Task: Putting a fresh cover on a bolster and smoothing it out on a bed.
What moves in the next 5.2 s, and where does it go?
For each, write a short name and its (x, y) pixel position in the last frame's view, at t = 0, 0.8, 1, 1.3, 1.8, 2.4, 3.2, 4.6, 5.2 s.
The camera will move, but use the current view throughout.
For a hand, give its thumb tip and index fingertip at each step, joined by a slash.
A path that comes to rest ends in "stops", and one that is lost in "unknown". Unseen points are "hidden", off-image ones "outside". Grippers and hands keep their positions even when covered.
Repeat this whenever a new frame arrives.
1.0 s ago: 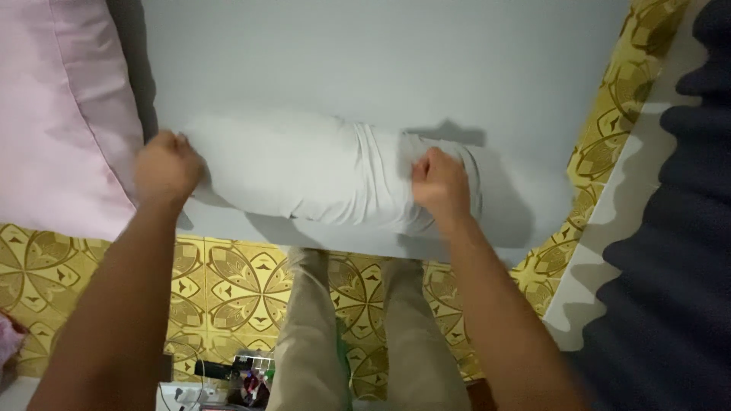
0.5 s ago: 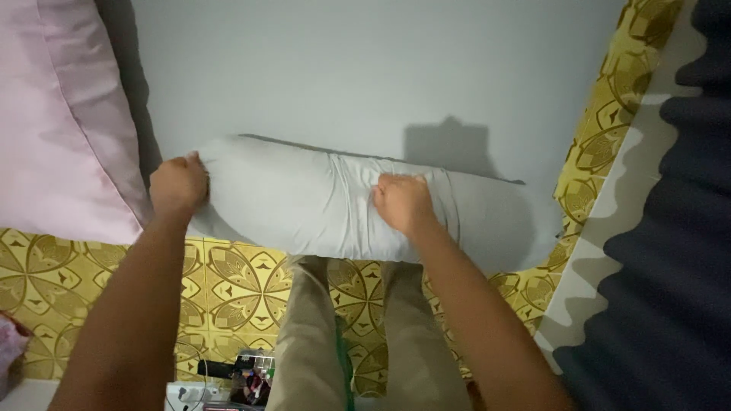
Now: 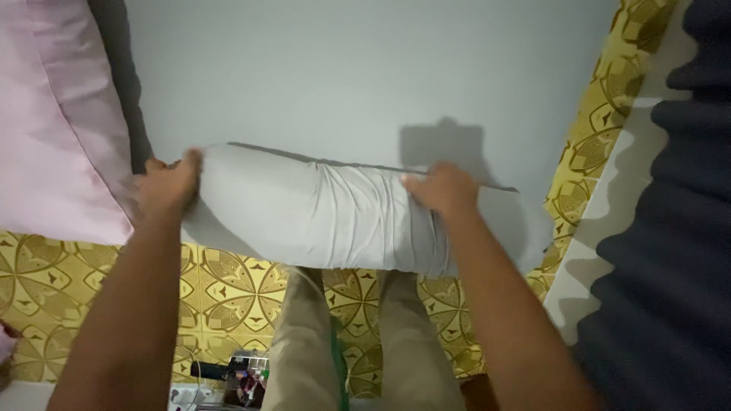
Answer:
light grey covered bolster: (363, 217) (350, 214) (351, 206) (351, 211) (371, 186) (362, 169) (355, 167) (357, 190) (357, 184)
left hand: (182, 157)/(160, 164) (158, 165)/(160, 177) (149, 175)/(147, 188) (181, 150)/(149, 165) (151, 145)/(136, 165) (137, 122)/(114, 134) (169, 162)/(147, 135) (169, 154)/(164, 170) (170, 146)/(144, 166)
right hand: (406, 180)/(435, 174) (455, 186)/(458, 184) (446, 188)/(457, 196) (519, 193)/(554, 228) (577, 143)/(585, 147) (576, 125)/(587, 148) (542, 149)/(562, 145) (498, 161)/(500, 161) (506, 151)/(511, 160)

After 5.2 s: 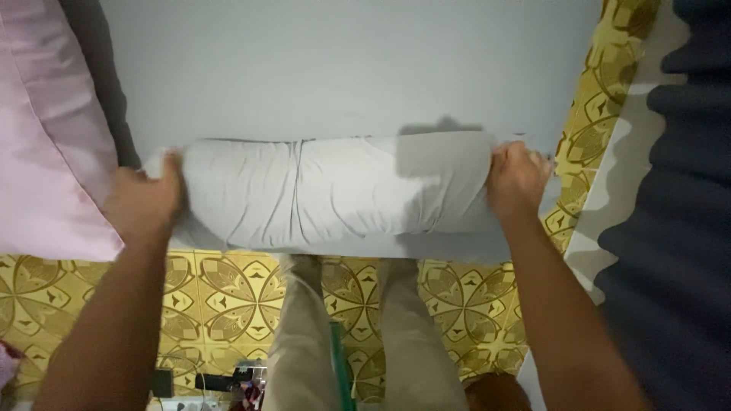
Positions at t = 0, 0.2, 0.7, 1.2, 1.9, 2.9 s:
light grey covered bolster: (347, 188) (347, 186) (332, 174) (332, 173) (341, 188) (337, 187)
left hand: (162, 156)/(138, 177) (162, 160)/(145, 168) (106, 147)/(120, 166) (148, 135)/(142, 149) (157, 151)/(145, 180) (85, 155)/(99, 176)
right hand: (495, 151)/(501, 160) (477, 147)/(489, 156) (528, 138)/(531, 153) (516, 143)/(522, 146) (522, 159)/(525, 193) (563, 153)/(562, 181)

